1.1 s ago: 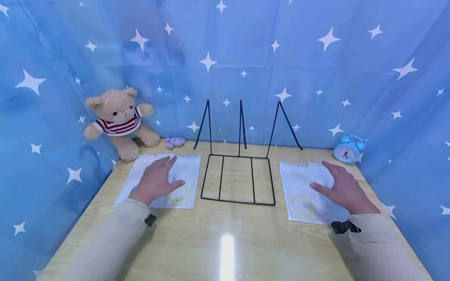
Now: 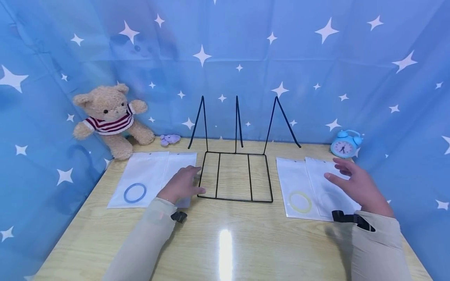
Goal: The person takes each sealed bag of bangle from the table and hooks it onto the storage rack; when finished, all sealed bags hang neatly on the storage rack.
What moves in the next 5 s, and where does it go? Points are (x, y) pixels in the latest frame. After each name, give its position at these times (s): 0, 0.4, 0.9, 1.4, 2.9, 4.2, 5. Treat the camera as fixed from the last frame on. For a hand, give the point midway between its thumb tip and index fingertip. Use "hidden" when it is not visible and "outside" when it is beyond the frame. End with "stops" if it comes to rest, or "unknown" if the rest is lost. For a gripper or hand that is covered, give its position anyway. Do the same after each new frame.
right hand: (334, 165) (335, 169) (346, 173) (354, 179) (359, 196) (357, 188) (356, 184)

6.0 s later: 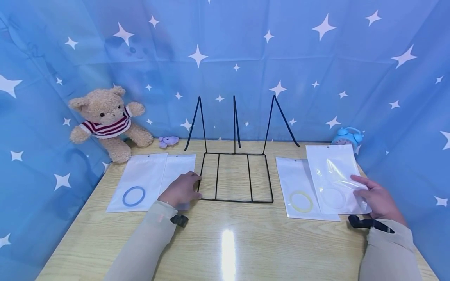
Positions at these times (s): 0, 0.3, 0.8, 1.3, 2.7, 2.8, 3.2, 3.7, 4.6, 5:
sealed bag with white bangle: (336, 178) (337, 177) (338, 177) (338, 176) (329, 168) (327, 168) (324, 168) (320, 169) (311, 173) (309, 173)
right hand: (360, 181) (360, 181) (361, 180) (359, 179) (350, 172) (350, 172) (347, 171) (342, 171) (338, 175) (337, 176)

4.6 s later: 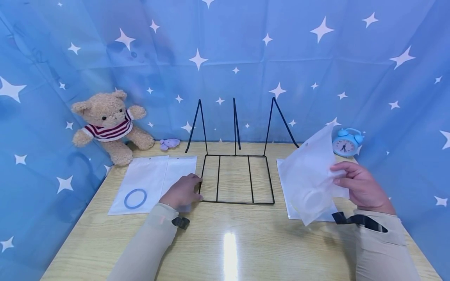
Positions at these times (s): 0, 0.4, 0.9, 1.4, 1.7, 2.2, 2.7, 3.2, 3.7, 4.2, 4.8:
sealed bag with white bangle: (311, 174) (309, 173) (305, 174) (300, 172) (298, 171) (296, 171) (294, 171) (292, 171) stops
right hand: (338, 176) (337, 176) (333, 175) (330, 175) (325, 176) (319, 178) (315, 179) (313, 182) (311, 184) stops

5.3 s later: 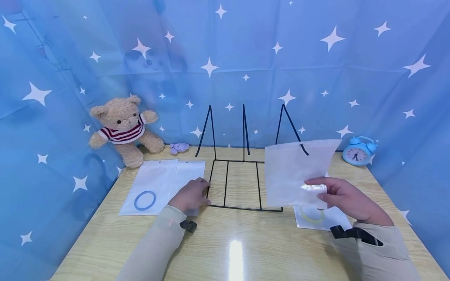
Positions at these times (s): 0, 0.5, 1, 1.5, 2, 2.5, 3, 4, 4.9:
sealed bag with white bangle: (298, 173) (296, 170) (296, 167) (294, 165) (291, 159) (289, 157) (288, 157) (287, 149) (287, 143)
right hand: (318, 189) (317, 187) (318, 186) (316, 185) (307, 178) (305, 174) (305, 174) (308, 172) (310, 172)

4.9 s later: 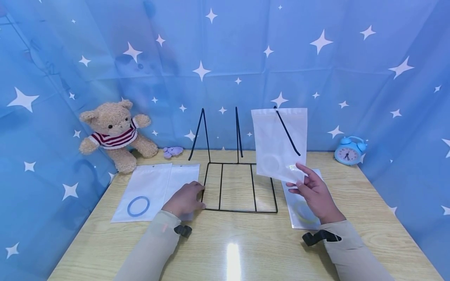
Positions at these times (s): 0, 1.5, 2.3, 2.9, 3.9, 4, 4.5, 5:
sealed bag with white bangle: (280, 144) (276, 136) stops
right hand: (302, 172) (310, 169) (326, 186) (333, 194) (333, 202) (333, 204) (330, 207) (330, 207)

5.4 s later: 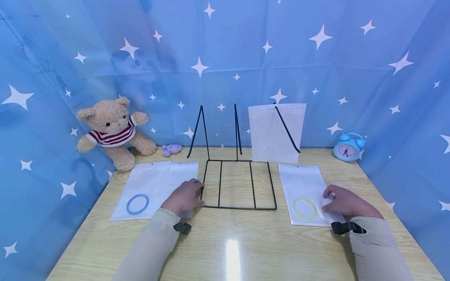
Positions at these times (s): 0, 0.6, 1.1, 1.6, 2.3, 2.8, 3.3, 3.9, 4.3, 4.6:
sealed bag with yellow bangle: (307, 194) (305, 191) (307, 188) (308, 185) (308, 185) (310, 182) (312, 176) (321, 161) (327, 156) (333, 154)
right hand: (329, 204) (329, 199) (328, 193) (331, 191) (330, 189) (335, 185) (338, 178) (344, 171) (348, 170) (352, 169)

